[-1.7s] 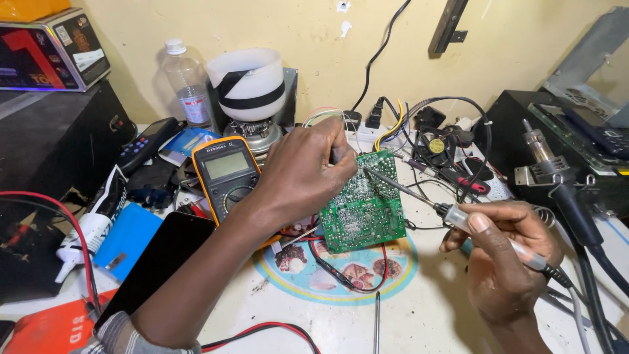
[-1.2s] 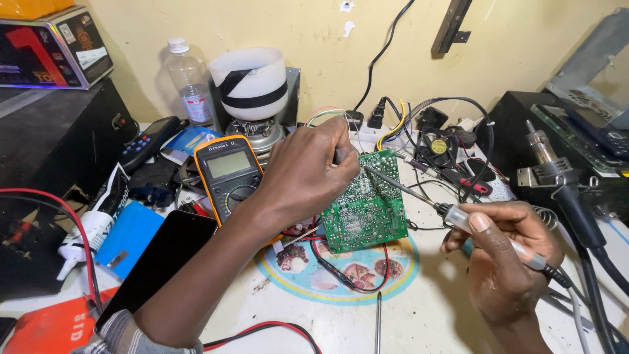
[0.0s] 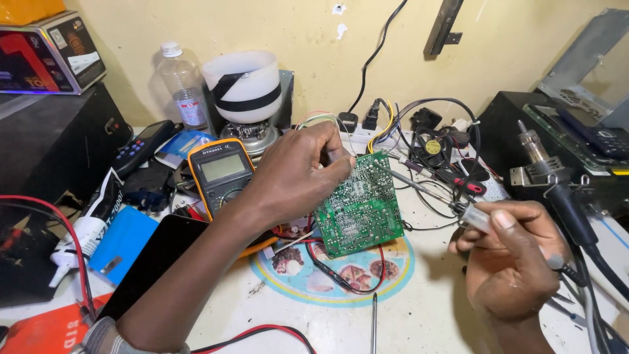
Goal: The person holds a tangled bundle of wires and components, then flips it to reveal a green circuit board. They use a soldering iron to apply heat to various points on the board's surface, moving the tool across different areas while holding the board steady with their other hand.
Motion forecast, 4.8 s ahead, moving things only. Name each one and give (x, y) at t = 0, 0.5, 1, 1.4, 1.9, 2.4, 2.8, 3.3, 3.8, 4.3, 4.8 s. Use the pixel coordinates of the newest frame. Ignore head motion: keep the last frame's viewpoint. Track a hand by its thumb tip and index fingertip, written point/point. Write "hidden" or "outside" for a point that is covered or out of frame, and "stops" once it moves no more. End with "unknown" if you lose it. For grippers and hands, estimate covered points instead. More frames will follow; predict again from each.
green circuit board with wires: (358, 206) (354, 208) (355, 236) (380, 253) (379, 251) (382, 246) stops
soldering iron: (474, 216) (494, 201) (469, 205) (431, 210) (383, 217) (443, 198) (450, 221) (451, 228) (448, 230) (447, 231) (456, 228)
spool of solder wire: hidden (308, 195) (297, 248) (330, 274) (333, 278) (329, 271) (328, 262) hidden hidden hidden hidden
left hand: (343, 161)/(332, 168) (333, 157)/(315, 162) (313, 200)/(299, 216) (336, 226)/(324, 244) (351, 235)/(347, 242) (341, 229)/(332, 237) (334, 225)/(324, 237) (335, 230)/(323, 237) (335, 232)/(325, 238) (336, 235)/(326, 238) (337, 227)/(325, 237)
right hand: (503, 217)/(484, 213) (530, 208)/(510, 202) (503, 204)/(480, 199) (432, 225)/(418, 196) (359, 239)/(366, 209) (459, 204)/(451, 194) (478, 225)/(459, 214) (476, 226)/(463, 225) (472, 228)/(459, 226) (470, 228)/(459, 226) (483, 227)/(468, 222)

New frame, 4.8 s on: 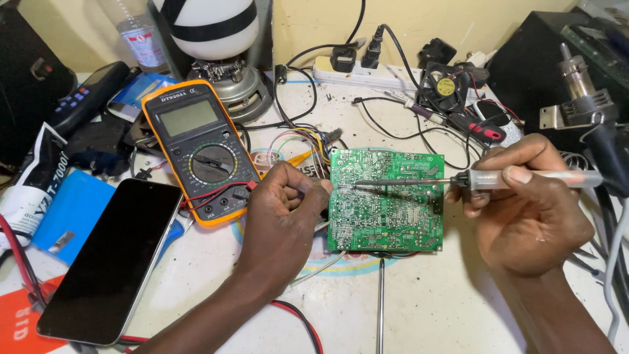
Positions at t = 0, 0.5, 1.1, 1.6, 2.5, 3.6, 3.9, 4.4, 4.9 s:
soldering iron: (479, 179) (467, 181) (466, 182) (469, 181) (466, 185) (473, 185) (466, 188) stops
right hand: (517, 177)/(493, 172) (500, 176)/(480, 176) (501, 179)/(480, 176) (503, 178)/(483, 176) (500, 181)/(482, 176) (511, 178)/(495, 179) (500, 179)/(485, 180) (496, 178)/(478, 178) (496, 179)/(480, 178)

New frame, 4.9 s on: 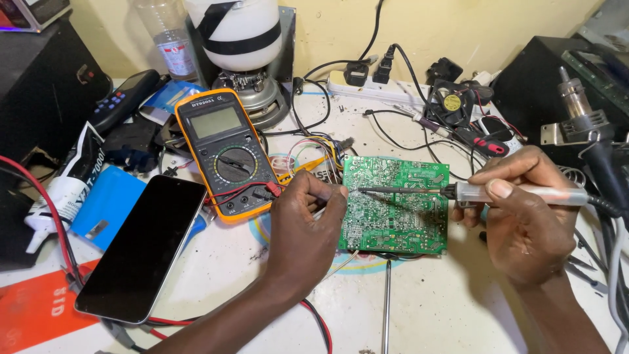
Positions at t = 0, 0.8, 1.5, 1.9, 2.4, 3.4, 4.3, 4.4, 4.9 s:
right hand: (497, 186)/(483, 185) (495, 190)/(482, 188) (495, 193)/(481, 189) (493, 204)/(481, 192) (504, 199)/(490, 194) (496, 198)/(481, 194) (497, 197)/(482, 193) (497, 197)/(481, 194) (494, 201)/(479, 194)

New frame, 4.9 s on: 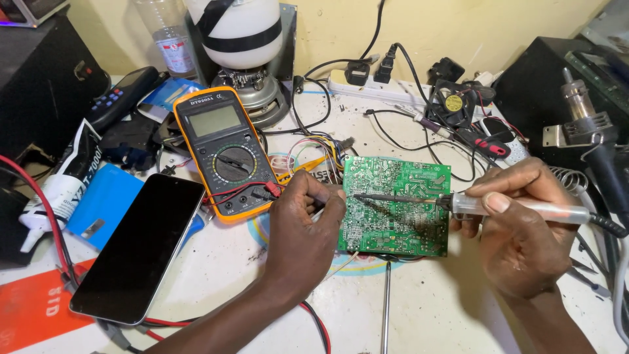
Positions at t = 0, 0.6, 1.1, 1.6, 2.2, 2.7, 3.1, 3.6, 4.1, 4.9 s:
soldering iron: (465, 204) (465, 203) (486, 198) (470, 202) (470, 203) (468, 203) (523, 183) (543, 171) (589, 166) outside
spool of solder wire: hidden hidden hidden hidden hidden hidden hidden (335, 228) (314, 196) (283, 147)
left hand: (339, 196)/(327, 206) (340, 195)/(329, 207) (344, 192)/(332, 205) (347, 194)/(339, 207) (346, 193)/(338, 209) (340, 188)/(329, 206) (338, 187)/(326, 202) (338, 185)/(329, 198) (338, 181)/(325, 200) (497, 232)/(485, 228)
right hand: (495, 203)/(480, 196) (496, 202)/(481, 195) (523, 197)/(509, 191) (501, 197)/(487, 194) (501, 201)/(486, 196) (497, 201)/(484, 195) (565, 179)/(540, 175) (577, 165)/(574, 167) outside/(610, 168) outside

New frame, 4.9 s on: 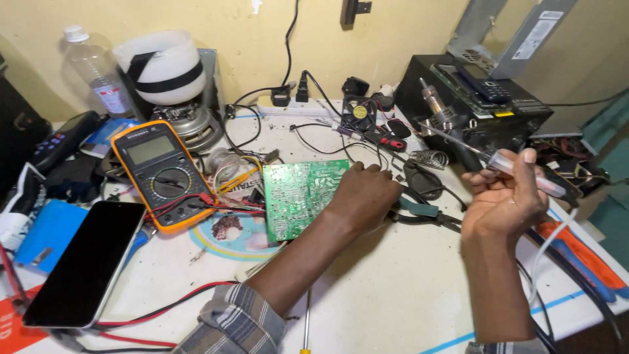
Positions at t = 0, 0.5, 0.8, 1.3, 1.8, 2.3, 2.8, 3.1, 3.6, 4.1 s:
green circuit board with wires: (307, 200) (307, 200) (307, 200) (307, 200) (307, 200) (307, 201) (304, 209) (301, 168) (296, 182) (291, 183)
soldering iron: (499, 162) (502, 161) (499, 169) (450, 200) (445, 193) (452, 196) (438, 173) (385, 133) (350, 178) (341, 179)
flat dark brown scraper piece: hidden (395, 190) (391, 192) (377, 185) (375, 185) (353, 198) stops
left hand: (393, 206)/(384, 204) (410, 196)/(378, 190) (367, 190)/(371, 183) (384, 181)/(356, 198) (377, 183)/(356, 199) (300, 193)/(291, 173) (309, 173)/(290, 191) (285, 137)/(267, 159) (280, 137)/(265, 161) (270, 130)/(253, 159)
right hand: (530, 152)/(503, 156) (521, 148)/(510, 152) (505, 169)/(511, 172) (436, 196)/(447, 194) (436, 190)/(446, 184) (466, 185)/(472, 192) (450, 169)/(455, 171) (385, 135)/(396, 134) (353, 176)/(362, 174) (345, 178)/(349, 177)

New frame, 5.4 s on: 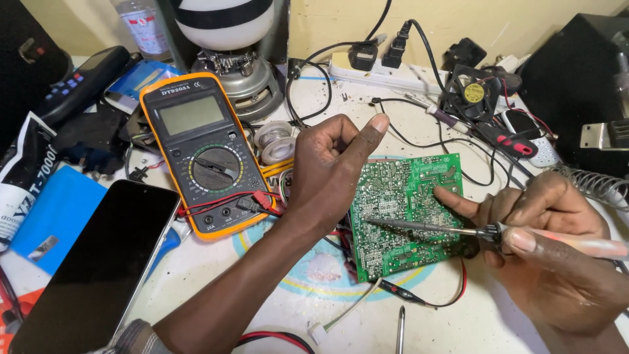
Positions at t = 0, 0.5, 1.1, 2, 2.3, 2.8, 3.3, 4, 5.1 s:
right hand: (519, 236)/(524, 236) (524, 231)/(533, 233) (517, 232)/(523, 232) (522, 231)/(523, 233) (518, 229)/(522, 230) (511, 226)/(519, 229) (516, 229)/(521, 229) (513, 229)/(521, 235) (507, 225)/(517, 233)

